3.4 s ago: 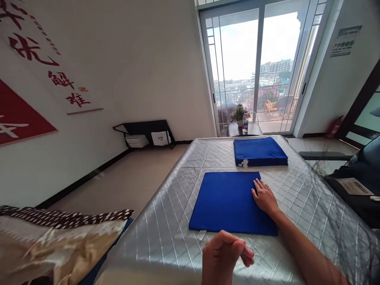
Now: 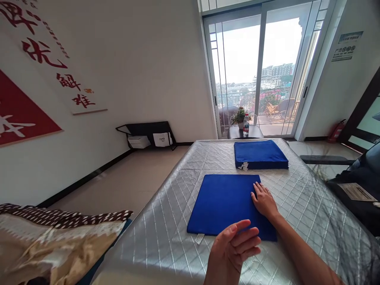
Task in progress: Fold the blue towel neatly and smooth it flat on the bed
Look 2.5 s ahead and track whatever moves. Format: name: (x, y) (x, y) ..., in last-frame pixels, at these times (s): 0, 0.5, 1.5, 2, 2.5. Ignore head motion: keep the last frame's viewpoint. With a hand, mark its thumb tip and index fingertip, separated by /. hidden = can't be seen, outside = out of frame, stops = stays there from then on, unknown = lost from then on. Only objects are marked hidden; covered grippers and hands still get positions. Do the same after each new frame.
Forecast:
left hand: (235, 229)/(247, 226) (264, 244)/(266, 240) (210, 195)/(204, 186) (210, 195)/(205, 186) (213, 196)/(209, 186)
right hand: (253, 194)/(254, 184) (253, 193)/(254, 184) (252, 194)/(255, 184) (251, 183)/(253, 176) (251, 183)/(253, 176)

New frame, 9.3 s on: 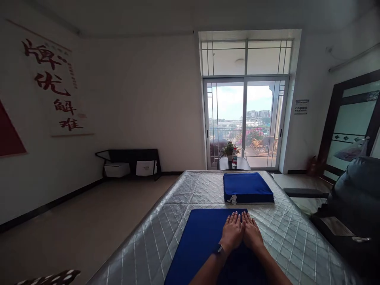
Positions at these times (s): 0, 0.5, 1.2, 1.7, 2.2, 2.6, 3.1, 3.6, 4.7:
left hand: (241, 224)/(238, 216) (215, 224)/(214, 214) (201, 227)/(197, 218) (201, 226)/(194, 218) (200, 227)/(193, 218) (247, 240)/(244, 226) (215, 240)/(212, 225) (196, 242)/(192, 227) (223, 270)/(221, 244)
right hand: (243, 226)/(242, 215) (242, 225)/(243, 215) (240, 227)/(243, 217) (240, 231)/(243, 220) (241, 240)/(244, 227) (244, 243)/(243, 228) (244, 242)/(245, 229) (243, 241)/(245, 228) (245, 265)/(246, 245)

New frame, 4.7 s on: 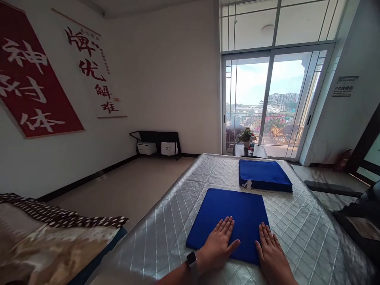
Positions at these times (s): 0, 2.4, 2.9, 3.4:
folded blue towel: (233, 221) hidden (261, 195) (267, 147)

